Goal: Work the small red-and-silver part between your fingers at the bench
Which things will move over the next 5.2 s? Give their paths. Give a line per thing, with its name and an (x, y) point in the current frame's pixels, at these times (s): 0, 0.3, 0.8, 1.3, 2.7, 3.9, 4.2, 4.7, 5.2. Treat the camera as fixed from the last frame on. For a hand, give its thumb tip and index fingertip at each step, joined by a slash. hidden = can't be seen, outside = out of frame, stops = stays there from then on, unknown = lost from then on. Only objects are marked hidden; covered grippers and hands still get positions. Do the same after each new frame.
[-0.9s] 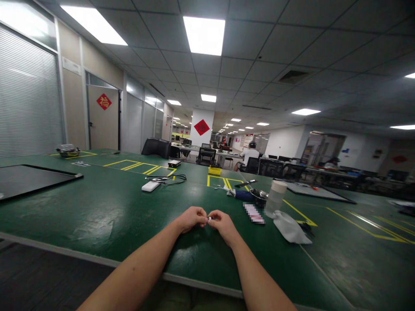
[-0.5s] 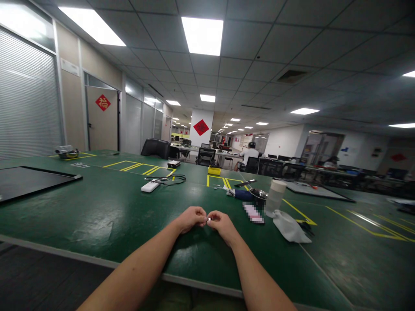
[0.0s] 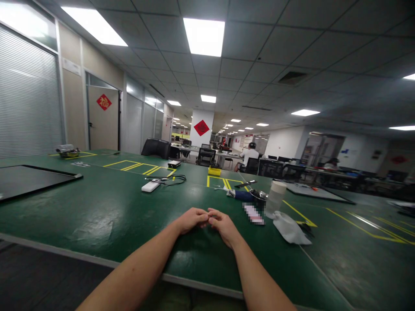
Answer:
left hand: (210, 217)/(211, 222) (209, 214)/(208, 221) (208, 214)/(207, 221) (209, 220)/(210, 218) (207, 217)/(206, 215) (209, 222)/(207, 218) (210, 221)/(210, 216) stops
right hand: (209, 220)/(207, 216) (214, 211)/(210, 210) (210, 218)/(207, 214) (208, 222)/(208, 217) (210, 220)/(211, 216) (208, 225)/(207, 220) (207, 225)/(206, 219) (213, 219)/(209, 212) (207, 224)/(206, 219)

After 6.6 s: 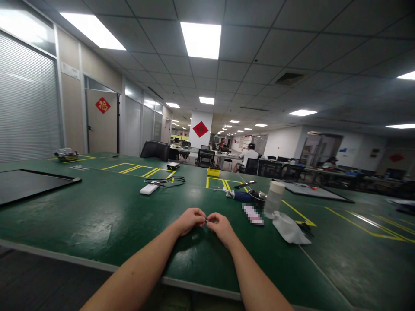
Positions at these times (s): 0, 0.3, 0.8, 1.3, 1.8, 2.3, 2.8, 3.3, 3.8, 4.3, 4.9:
right hand: (208, 224)/(207, 221) (207, 224)/(208, 222) (207, 226)/(207, 222) (207, 224)/(208, 222) (206, 225)/(205, 221) (213, 213)/(211, 208) (215, 212)/(210, 211) (205, 225)/(204, 220) (207, 223)/(208, 219) (211, 217)/(212, 214) (207, 224)/(208, 221)

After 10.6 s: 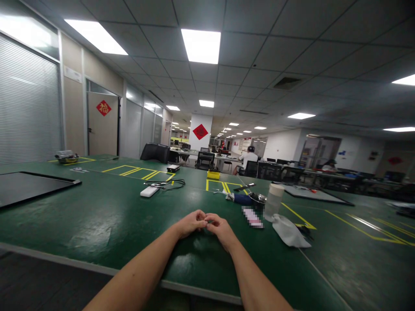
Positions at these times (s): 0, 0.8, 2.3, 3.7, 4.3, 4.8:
right hand: (206, 226)/(205, 222) (204, 228)/(205, 225) (212, 219)/(212, 217) (207, 226)/(205, 223) stops

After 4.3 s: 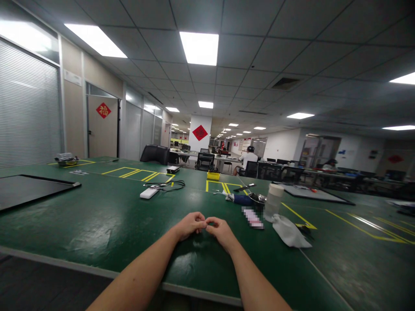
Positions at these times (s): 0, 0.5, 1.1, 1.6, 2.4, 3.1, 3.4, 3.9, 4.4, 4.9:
small red-and-silver part: hidden (206, 225) (215, 214) (215, 214) (210, 219) (207, 225) stops
left hand: (207, 225)/(206, 223) (207, 225)/(205, 225) (204, 224)/(205, 221) (203, 224)/(206, 223) (204, 225)/(205, 223) (206, 227)/(204, 223) (207, 223)/(207, 218) (207, 224)/(208, 215) (207, 228)/(204, 224) (207, 225)/(204, 225)
right hand: (206, 228)/(204, 225) (206, 228)/(206, 225) (215, 217)/(215, 214) (214, 216)/(215, 214) (210, 222)/(210, 219) (206, 229)/(206, 226) (206, 226)/(205, 221) (206, 227)/(204, 223) stops

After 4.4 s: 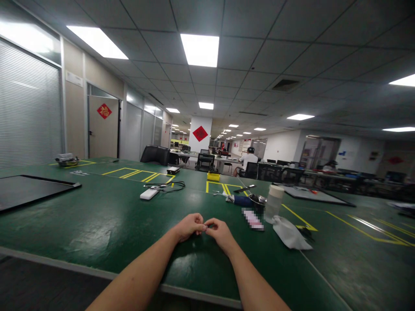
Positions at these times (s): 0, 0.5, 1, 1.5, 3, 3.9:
small red-and-silver part: (205, 226) (207, 226) (211, 219) (212, 218) hidden hidden
left hand: (207, 229)/(204, 226) (207, 226)/(205, 227) (204, 225)/(205, 222) (205, 224)/(205, 223) (214, 240)/(213, 231) (202, 239)/(199, 240)
right hand: (205, 229)/(204, 227) (206, 230)/(206, 227) (211, 222)/(212, 218) (213, 219)/(214, 216) (213, 220)/(212, 221) (215, 218)/(214, 223)

